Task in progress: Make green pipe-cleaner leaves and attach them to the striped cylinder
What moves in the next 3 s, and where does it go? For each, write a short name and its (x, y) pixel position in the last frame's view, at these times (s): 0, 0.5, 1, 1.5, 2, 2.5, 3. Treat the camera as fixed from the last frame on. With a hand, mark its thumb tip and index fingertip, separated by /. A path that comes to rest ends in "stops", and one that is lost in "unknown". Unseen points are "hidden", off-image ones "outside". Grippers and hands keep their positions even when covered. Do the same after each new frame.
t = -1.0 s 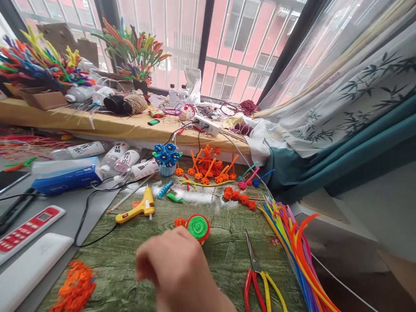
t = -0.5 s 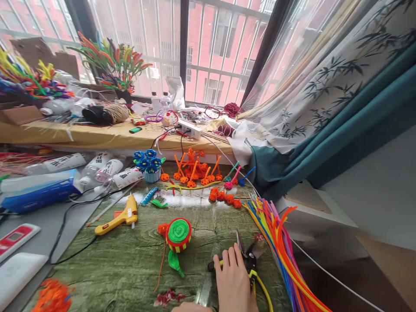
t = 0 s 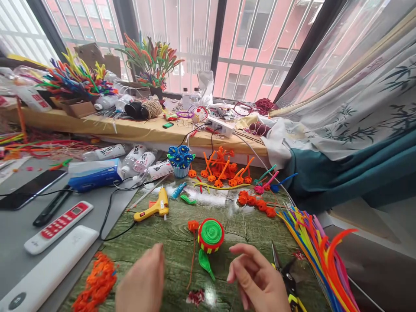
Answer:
left hand: (155, 257)/(162, 253) (145, 225)/(145, 234) (192, 221)/(187, 226) (226, 223)/(221, 238) (226, 224)/(220, 238) (222, 228)/(219, 244) (218, 233)/(214, 246)
right hand: (232, 261)/(226, 255) (230, 243)/(226, 237) (228, 232)/(224, 224) (221, 229)/(224, 204) (218, 232)/(222, 205) (220, 247)/(218, 217) (214, 259)/(212, 232)

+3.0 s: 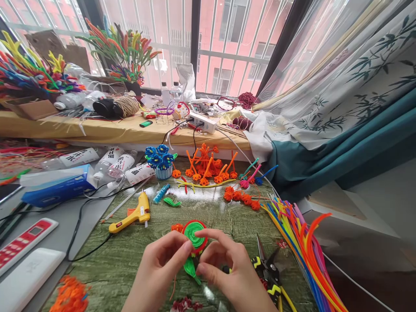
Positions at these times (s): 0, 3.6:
left hand: (196, 241)/(193, 255) (191, 281)/(190, 301)
right hand: (193, 270)/(192, 239) (220, 302)/(209, 305)

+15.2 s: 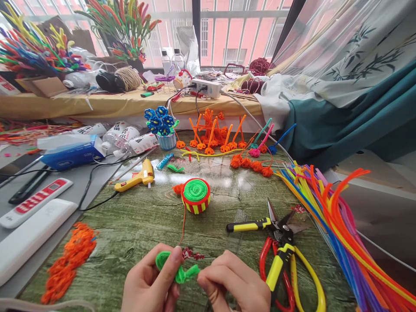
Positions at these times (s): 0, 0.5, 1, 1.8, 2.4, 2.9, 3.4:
green pipe-cleaner leaf: (176, 268) (177, 266) (179, 267) (172, 255) (175, 262) (180, 273) (182, 269)
right hand: (201, 271)/(200, 286) (205, 268)/(204, 283) (204, 271)/(203, 281) (209, 245)/(204, 235) (194, 270)/(190, 277) (196, 287)/(192, 292) (193, 271)/(194, 280)

